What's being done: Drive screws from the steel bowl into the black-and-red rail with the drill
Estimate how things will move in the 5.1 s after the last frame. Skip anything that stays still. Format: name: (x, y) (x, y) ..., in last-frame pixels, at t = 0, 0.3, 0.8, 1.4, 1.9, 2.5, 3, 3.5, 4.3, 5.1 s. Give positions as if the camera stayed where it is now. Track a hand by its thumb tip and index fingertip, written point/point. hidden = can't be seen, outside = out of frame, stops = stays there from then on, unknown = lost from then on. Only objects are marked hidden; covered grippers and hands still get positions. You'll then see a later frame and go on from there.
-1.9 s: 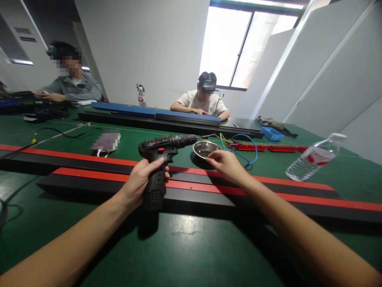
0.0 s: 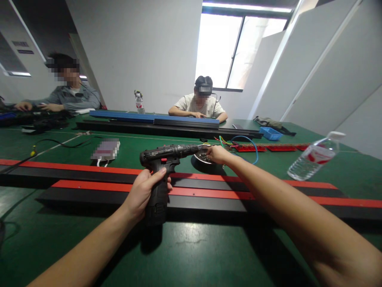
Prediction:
black cordless drill: (160, 163) (160, 163) (161, 163) (162, 163) (168, 169) stops
small dark screw: hidden hidden hidden (220, 166) (227, 163) (227, 163) (228, 163) (228, 164) (228, 164) (225, 162)
left hand: (167, 171)/(165, 172) (167, 170)/(164, 173) (167, 170)/(164, 173) (167, 173)/(167, 172) (176, 179)/(172, 179) (176, 179)/(171, 180) (177, 180)/(173, 182) (177, 181)/(172, 181) stops
right hand: (209, 158)/(208, 160) (209, 159)/(207, 160) (209, 153)/(208, 156) (218, 165)/(220, 166) (230, 159)/(230, 162) (230, 160)/(231, 161) (230, 161)/(230, 163) (230, 162)/(231, 166) (230, 162)/(232, 166) (232, 159)/(228, 162)

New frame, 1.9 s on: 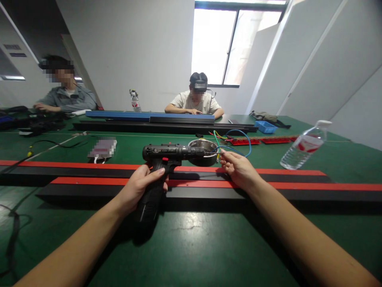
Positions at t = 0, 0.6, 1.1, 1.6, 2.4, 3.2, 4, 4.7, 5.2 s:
black cordless drill: (161, 161) (160, 161) (161, 162) (161, 162) (161, 162) (159, 161) (159, 161) (158, 159) (129, 148)
small dark screw: (219, 154) (219, 154) (219, 154) (219, 155) (219, 155) (217, 154) (217, 154) (218, 155) (187, 183)
left hand: (168, 169)/(165, 171) (168, 169)/(164, 172) (169, 170)/(166, 174) (169, 171)/(166, 173) (169, 171)/(166, 173) (168, 169)/(165, 171) (168, 169)/(164, 171) (166, 166)/(162, 172) (120, 165)/(130, 140)
right hand: (220, 150)/(222, 154) (221, 151)/(223, 152) (221, 152)/(222, 155) (220, 152)/(223, 157) (221, 153)/(223, 157) (224, 151)/(220, 153) (221, 151)/(220, 153) (215, 154)/(216, 157) (192, 195)/(186, 185)

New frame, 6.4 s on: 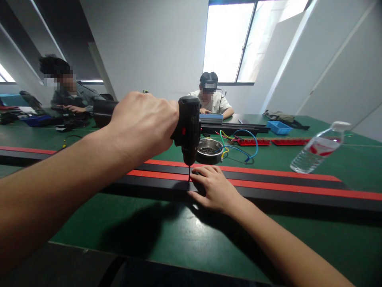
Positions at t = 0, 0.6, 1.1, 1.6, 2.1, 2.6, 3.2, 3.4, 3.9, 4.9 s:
black cordless drill: (186, 124) (183, 124) (183, 124) (184, 124) (183, 124) (148, 141) (151, 141) (160, 149) stops
small dark screw: (189, 179) (189, 180) (190, 180) (190, 180) (190, 179) (189, 178) (216, 148) (212, 144) hidden hidden
left hand: (177, 129)/(166, 123) (171, 132)/(164, 124) (175, 132)/(164, 124) (171, 132)/(163, 124) (179, 135)/(167, 124) (147, 163)/(151, 150) (164, 149)/(159, 153) (170, 157)/(167, 159) stops
right hand: (189, 193)/(188, 179) (189, 193)/(188, 179) (190, 193)/(189, 179) (190, 193)/(188, 179) (191, 188)/(188, 179) (193, 183)/(188, 181) (214, 149)/(214, 150) (212, 146)/(212, 145) (206, 155)/(204, 150) (210, 152)/(210, 150)

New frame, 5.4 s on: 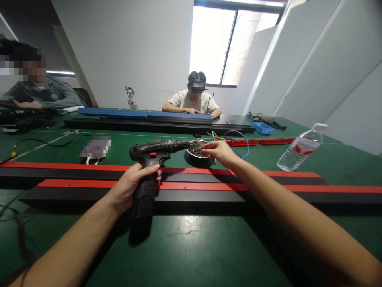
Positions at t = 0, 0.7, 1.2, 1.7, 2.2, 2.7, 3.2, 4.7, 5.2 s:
black cordless drill: (149, 158) (156, 163) stops
small dark screw: (201, 151) (221, 156) (222, 157) stops
left hand: (161, 168)/(159, 169) (167, 175)/(164, 177) (167, 177)/(163, 178) (167, 177)/(164, 177) (167, 178)/(164, 177) (168, 177)/(163, 178) stops
right hand: (200, 152)/(199, 150) (222, 154)/(221, 159) (224, 154)/(223, 157) (224, 155)/(221, 160) (225, 156)/(222, 163) (224, 157)/(223, 165) (223, 157)/(222, 164) (222, 157)/(221, 162) (223, 158)/(223, 161)

